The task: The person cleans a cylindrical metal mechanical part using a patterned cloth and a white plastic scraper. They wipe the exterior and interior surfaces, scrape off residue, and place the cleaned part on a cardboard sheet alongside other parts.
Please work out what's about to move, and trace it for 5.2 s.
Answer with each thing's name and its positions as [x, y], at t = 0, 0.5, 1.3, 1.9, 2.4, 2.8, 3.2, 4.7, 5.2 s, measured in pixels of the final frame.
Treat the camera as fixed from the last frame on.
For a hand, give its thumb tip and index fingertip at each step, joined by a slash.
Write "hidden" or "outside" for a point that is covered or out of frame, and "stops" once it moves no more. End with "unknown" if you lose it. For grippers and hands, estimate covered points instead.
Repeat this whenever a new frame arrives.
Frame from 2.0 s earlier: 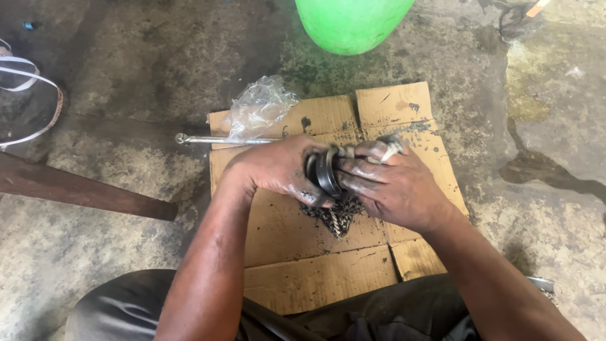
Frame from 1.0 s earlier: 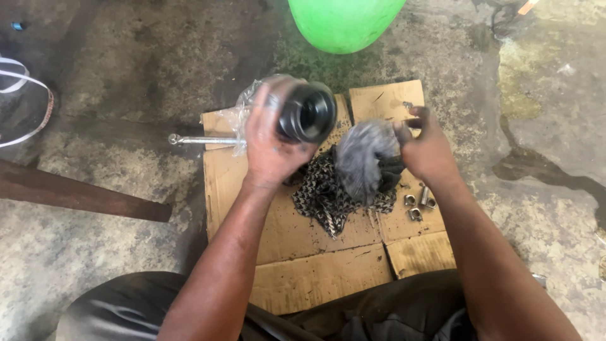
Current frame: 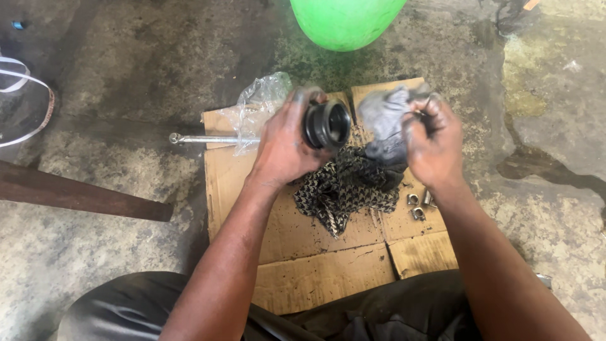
black ribbed rubber boot: [326, 125] [327, 136] [337, 132] [354, 156] [387, 149] [360, 158] [388, 161] [264, 164] [259, 170]
gray rag: [386, 125] [339, 172] [361, 167] [377, 139] [412, 186] [378, 133] [425, 183] [441, 134] [373, 150]
left hand: [338, 149]/[323, 95] [322, 156]/[334, 109] [329, 140]/[338, 99] [345, 151]/[375, 91] [390, 160]/[356, 79] [349, 158]/[382, 97] [383, 188]/[399, 121] [280, 165]/[259, 159] [390, 197]/[378, 167]
right hand: [410, 121]/[404, 122] [354, 162]/[349, 135] [402, 126]/[393, 121] [368, 139]/[377, 111] [392, 128]/[377, 134] [386, 133]/[379, 118] [390, 125]/[384, 127] [439, 98]/[437, 93] [371, 126]/[360, 129]

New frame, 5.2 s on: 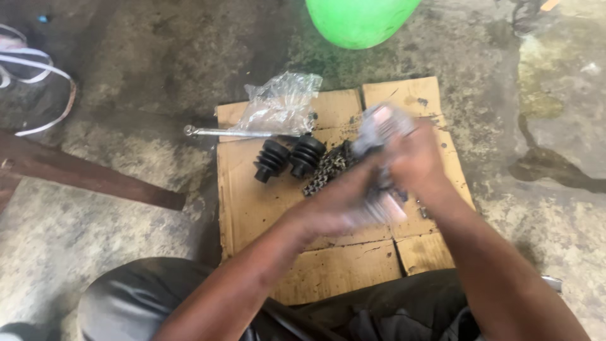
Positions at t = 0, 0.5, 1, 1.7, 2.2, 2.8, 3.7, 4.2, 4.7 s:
gray rag: [383, 142] [339, 115] [290, 111] [337, 113] [338, 239] [319, 269] stops
black-and-white patterned cloth: [331, 170] [331, 170] [331, 170] [331, 170] [331, 170] [356, 178] [379, 139] [361, 156] [342, 158]
left hand: [399, 188]/[387, 161] [341, 120]/[329, 94] [297, 106]/[303, 90] [331, 134]/[334, 120] [327, 249]/[332, 234] [352, 193]/[349, 187] [378, 182]/[352, 140] [328, 145]/[333, 145] [327, 161]/[320, 130]
right hand: [382, 118]/[371, 121] [355, 173]/[343, 121] [343, 136]/[359, 89] [326, 173]/[346, 94] [370, 167]/[362, 157] [388, 194]/[393, 185] [402, 104]/[401, 97] [409, 94]/[410, 72] [535, 285]/[548, 258]

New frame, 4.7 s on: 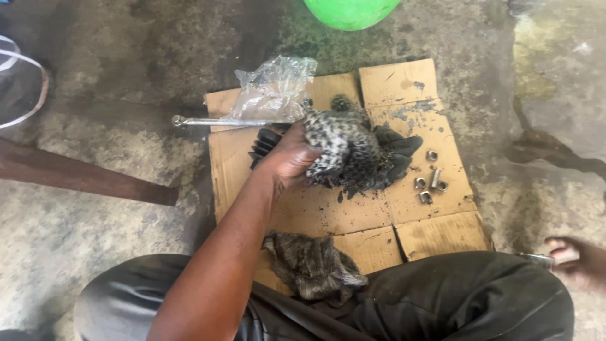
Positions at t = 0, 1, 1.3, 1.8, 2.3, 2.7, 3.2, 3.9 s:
black-and-white patterned cloth: [341, 147] [339, 149] [349, 158] [353, 131] [373, 132] [361, 141] [340, 132] [347, 129]
cylindrical metal joint housing: [538, 260] [361, 125] [347, 130] [347, 91] [382, 86] [370, 100] stops
left hand: [327, 151]/[318, 118] [321, 126]/[350, 133] [307, 122]/[339, 124] [320, 109]/[342, 99] [351, 103]/[375, 92] [343, 107]/[370, 98] [340, 127]/[365, 116] [341, 119]/[367, 113]
right hand: [529, 264]/[541, 238] [352, 146]/[395, 76] [380, 158]/[374, 146] [496, 96]/[509, 66] [449, 130]/[432, 143] [403, 130]/[398, 146] [378, 142]/[372, 157] [391, 133]/[382, 139]

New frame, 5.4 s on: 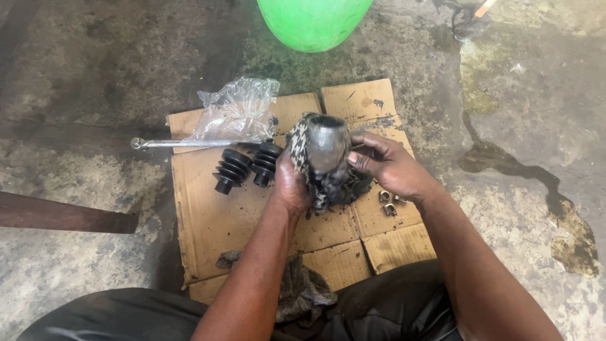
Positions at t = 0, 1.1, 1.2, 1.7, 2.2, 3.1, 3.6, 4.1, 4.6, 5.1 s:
black-and-white patterned cloth: [314, 169] [314, 167] [316, 165] [334, 175] [341, 174] [301, 176] stops
cylindrical metal joint housing: [327, 143] [332, 157] [341, 153] [361, 141] [376, 126] [356, 149] [329, 123] [318, 139] [293, 122] [316, 145]
flat white scraper blade: hidden hidden hidden hidden hidden hidden [473, 237] [494, 258] [355, 142] [365, 132]
left hand: [296, 133]/[322, 132] [310, 137]/[321, 133] [311, 139]/[321, 137] [316, 145]/[321, 141] [322, 166]/[324, 153] [359, 167]/[340, 138] [338, 141]/[313, 126] [329, 144]/[301, 139] [309, 131]/[278, 126] [318, 142]/[307, 131]
right hand: [352, 149]/[347, 140] [357, 179]/[358, 142] [349, 183]/[356, 136] [380, 136]/[383, 122] [399, 118]/[391, 113] [370, 138]/[370, 130] [458, 222]/[461, 188] [482, 238]/[486, 234] [342, 169]/[364, 152] [360, 153]/[368, 144]

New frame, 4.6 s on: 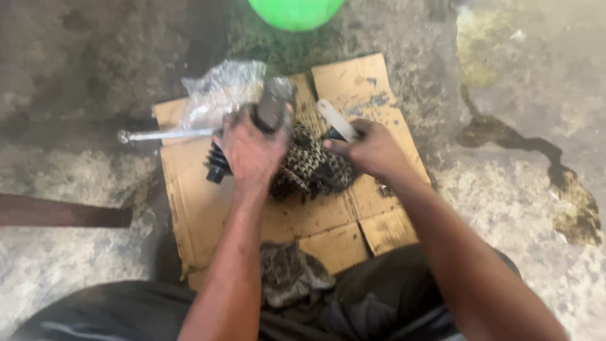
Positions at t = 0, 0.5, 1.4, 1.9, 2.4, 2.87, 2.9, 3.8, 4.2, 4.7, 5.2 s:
cylindrical metal joint housing: [274, 104] [299, 127] [328, 136] stops
flat white scraper blade: [339, 121] [351, 111] [380, 106] [382, 101] [373, 102] [378, 101] [379, 100] [383, 103] [370, 104] [384, 99] [384, 100]
left hand: [290, 112]/[259, 109] [299, 123]/[290, 112] [305, 124]/[336, 122] [312, 126]/[325, 118] [321, 126]/[325, 122] [303, 122]/[328, 118] [302, 122]/[328, 118] [302, 120]/[330, 121] [302, 119]/[325, 117] [309, 121]/[323, 118] [304, 119]/[330, 118]
right hand: [328, 150]/[351, 132] [347, 133]/[355, 124] [367, 109]/[369, 106] [361, 108]/[371, 103] [352, 116]/[363, 106] [357, 109]/[367, 103] [356, 109]/[367, 102] [368, 103]/[372, 104] [352, 113]/[361, 107] [362, 108]/[371, 102] [364, 103]/[372, 104]

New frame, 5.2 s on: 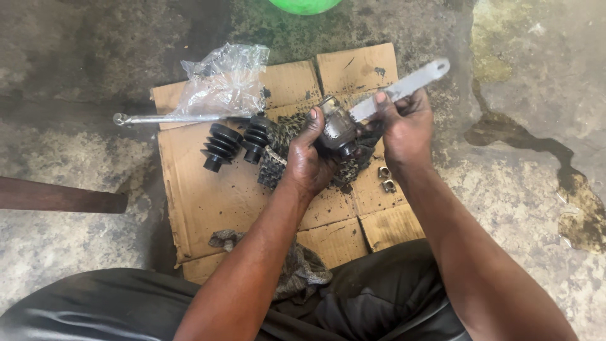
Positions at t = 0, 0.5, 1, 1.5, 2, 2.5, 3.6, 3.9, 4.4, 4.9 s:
flat white scraper blade: [400, 90] [389, 93] [407, 86] [395, 88] [383, 92] [390, 85] [390, 96] [387, 93] [399, 84] [394, 87]
left hand: [312, 107]/[340, 108] [322, 111]/[337, 106] [321, 110]/[335, 107] [328, 117]/[332, 108] [314, 111]/[335, 108] [318, 111]/[331, 109] [298, 107]/[335, 107] [300, 108]/[330, 111] [316, 111]/[327, 105] [316, 113]/[337, 109]
right hand: [377, 93]/[386, 95] [369, 99]/[379, 96] [380, 91]/[393, 87] [370, 95]/[382, 84] [364, 99]/[374, 94] [362, 104]/[377, 88] [369, 98]/[375, 96] [365, 101]/[376, 95] [372, 94]/[385, 82] [370, 96]/[379, 88]

